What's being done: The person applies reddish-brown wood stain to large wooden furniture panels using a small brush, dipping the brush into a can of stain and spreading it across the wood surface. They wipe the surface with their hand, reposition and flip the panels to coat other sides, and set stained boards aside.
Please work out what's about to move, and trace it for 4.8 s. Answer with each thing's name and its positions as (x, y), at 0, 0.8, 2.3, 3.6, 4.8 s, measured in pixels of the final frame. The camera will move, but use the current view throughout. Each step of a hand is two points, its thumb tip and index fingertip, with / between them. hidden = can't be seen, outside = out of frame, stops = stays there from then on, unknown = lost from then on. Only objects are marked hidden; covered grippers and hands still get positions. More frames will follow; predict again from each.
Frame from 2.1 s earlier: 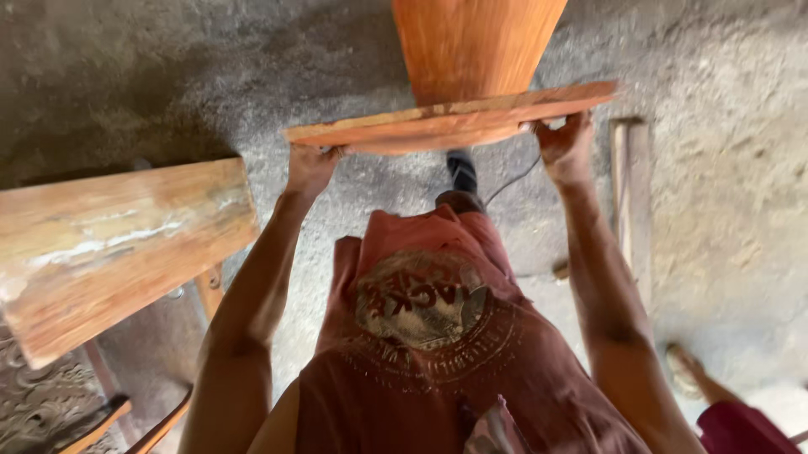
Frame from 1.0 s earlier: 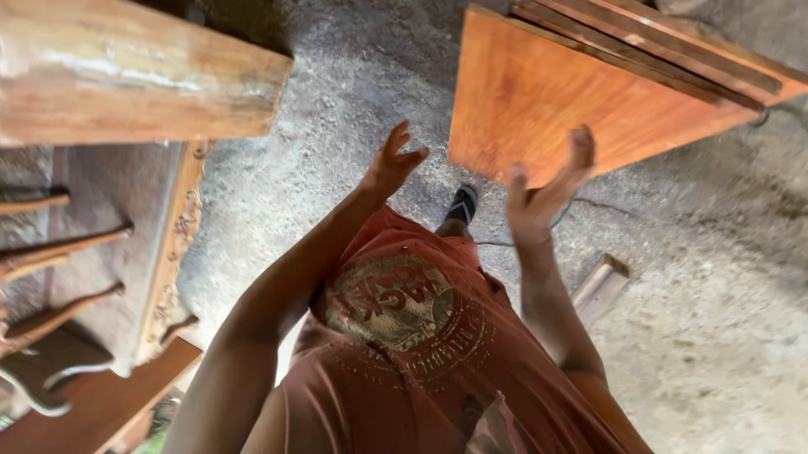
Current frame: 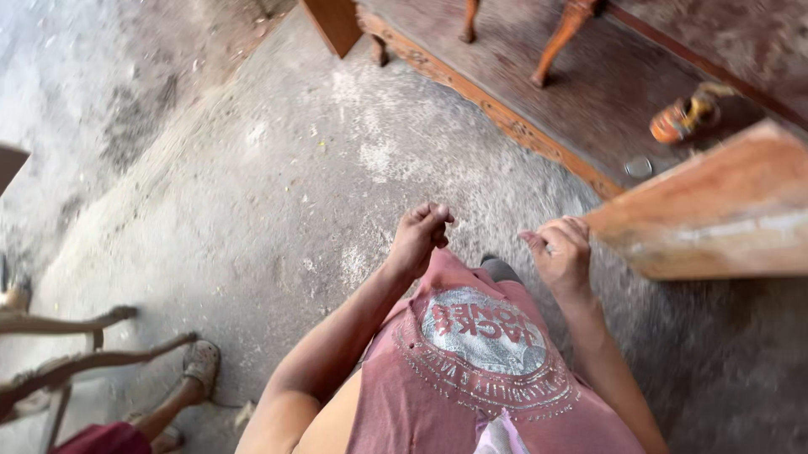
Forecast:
reddish-brown wooden panel: (332, 23) (332, 23) (332, 23) outside outside
left hand: (444, 210)/(445, 213) (412, 68)/(418, 80) outside outside outside
right hand: (521, 233)/(536, 237) (444, 51)/(454, 48) outside outside outside

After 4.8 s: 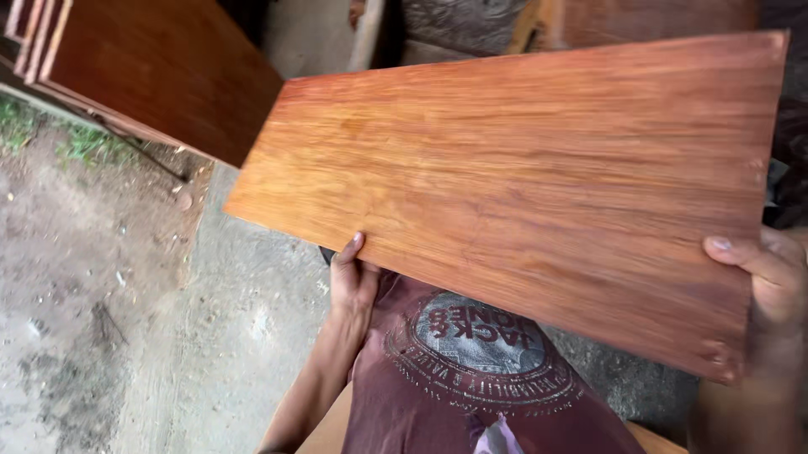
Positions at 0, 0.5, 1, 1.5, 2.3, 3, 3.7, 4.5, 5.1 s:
reddish-brown wooden panel: (518, 189) (623, 144) (622, 109) (676, 79) (646, 55) (655, 44) stops
yellow and blue stain can: hidden hidden hidden hidden outside outside outside (594, 46) (557, 26)
thin metal applicator blade: hidden hidden hidden hidden hidden outside outside (685, 70) (638, 3)
left hand: (360, 233)/(358, 219) (506, 179)/(501, 168) (585, 174)/(577, 166) (663, 156)/(641, 154) (551, 82)/(522, 22) outside outside (602, 82)/(579, 15) (548, 68)/outside
right hand: (720, 244)/(697, 229) outside outside (773, 127)/(802, 109) (699, 102)/(718, 82) (705, 105)/(719, 90) (766, 38)/(803, 2) (700, 84)/(694, 77) outside

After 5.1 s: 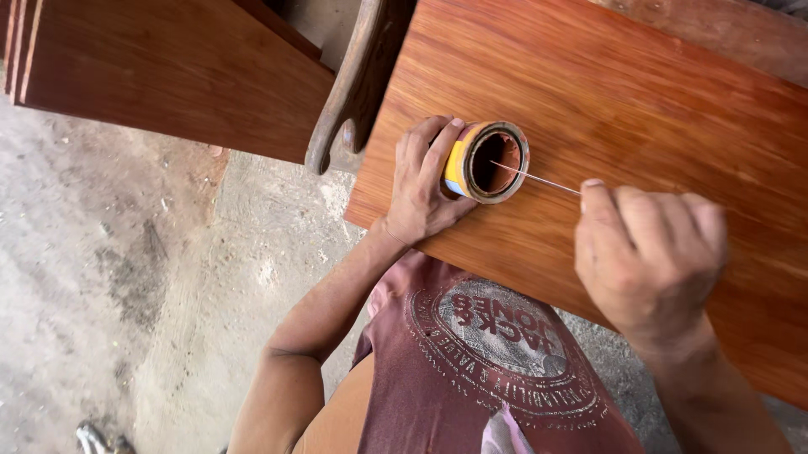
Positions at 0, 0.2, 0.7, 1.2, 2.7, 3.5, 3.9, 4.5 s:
yellow and blue stain can: (485, 163) (446, 159) (433, 147) (430, 158) (431, 154) (429, 154) (428, 154) (413, 157)
thin metal applicator blade: (555, 185) (478, 163) (534, 84) (491, 41) (482, 31) (475, 29) (472, 45) (524, 44)
left hand: (480, 193)/(458, 122) (445, 188)/(423, 118) (439, 184)/(408, 106) (428, 192)/(413, 114) (429, 190)/(416, 114) (427, 187)/(411, 111) (426, 189)/(410, 111) (420, 189)/(413, 127)
right hand: (593, 200)/(592, 188) (487, 171)/(490, 163) (550, 101)/(540, 88) (504, 57)/(493, 34) (497, 44)/(485, 24) (484, 41)/(471, 25) (495, 51)/(482, 36) (529, 66)/(527, 46)

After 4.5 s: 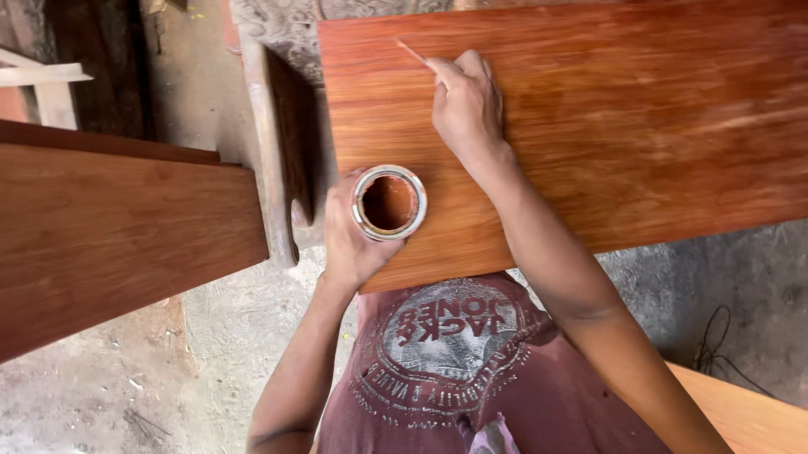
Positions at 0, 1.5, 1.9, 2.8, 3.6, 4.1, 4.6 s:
yellow and blue stain can: (389, 204) (389, 202) (383, 204) (442, 217) (509, 153) (523, 155) (547, 156)
thin metal applicator blade: (427, 63) (544, 45) (557, 38) (638, 220) (721, 210) (755, 211) (712, 226)
left hand: (409, 228)/(375, 178) (409, 226)/(368, 174) (408, 229)/(358, 175) (475, 239)/(418, 196) (535, 174)/(484, 137) (547, 177)/(498, 141) (576, 175)/(531, 143)
right hand: (440, 78)/(430, 63) (554, 53)/(548, 39) (554, 53)/(545, 33) (646, 232)/(645, 217) (726, 226)/(725, 212) (759, 228)/(761, 215) (719, 243)/(719, 226)

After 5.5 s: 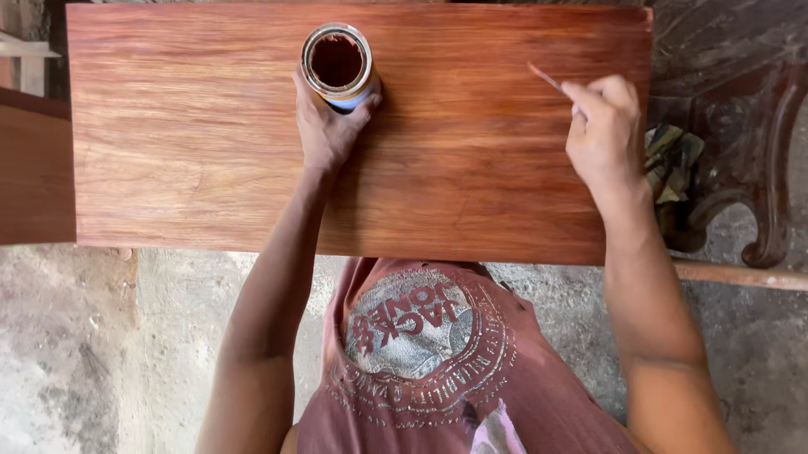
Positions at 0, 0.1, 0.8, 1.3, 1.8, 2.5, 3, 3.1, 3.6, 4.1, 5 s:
thin metal applicator blade: (559, 88) (549, 58) (552, 30) (583, 41) (598, 32) (589, 27) (530, 22) (526, 23) (523, 24) (518, 22) (474, 22)
right hand: (582, 105)/(571, 90) (567, 73)/(554, 59) (572, 40)/(557, 30) (597, 57)/(586, 43) (617, 48)/(606, 28) (598, 43)/(590, 24) (546, 32)/(532, 17) (543, 34)/(528, 19) (538, 32)/(523, 15) (528, 31)/(515, 14) (488, 32)/(472, 12)

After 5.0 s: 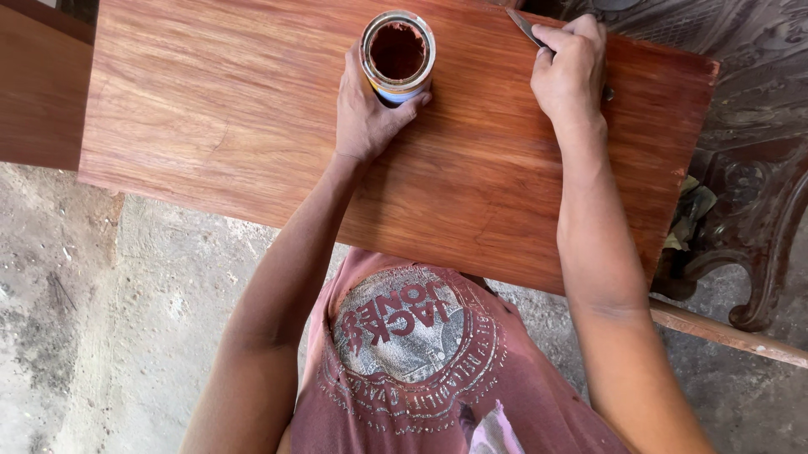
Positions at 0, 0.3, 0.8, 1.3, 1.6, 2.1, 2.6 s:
yellow and blue stain can: (398, 57) (401, 57) (402, 55) (401, 54) (404, 50) (406, 140) (389, 158)
thin metal applicator blade: (533, 34) (544, 34) (517, 25) (508, 25) (495, 77) (500, 122) (397, 120)
left hand: (427, 99)/(377, 39) (430, 99)/(380, 36) (429, 96)/(379, 34) (430, 96)/(378, 32) (426, 88)/(384, 34) (421, 180)/(380, 116) (387, 225)/(377, 173)
right hand: (544, 47)/(533, 23) (557, 46)/(545, 22) (530, 39)/(518, 16) (513, 35)/(500, 13) (504, 85)/(499, 74) (512, 137)/(508, 130) (389, 188)/(409, 108)

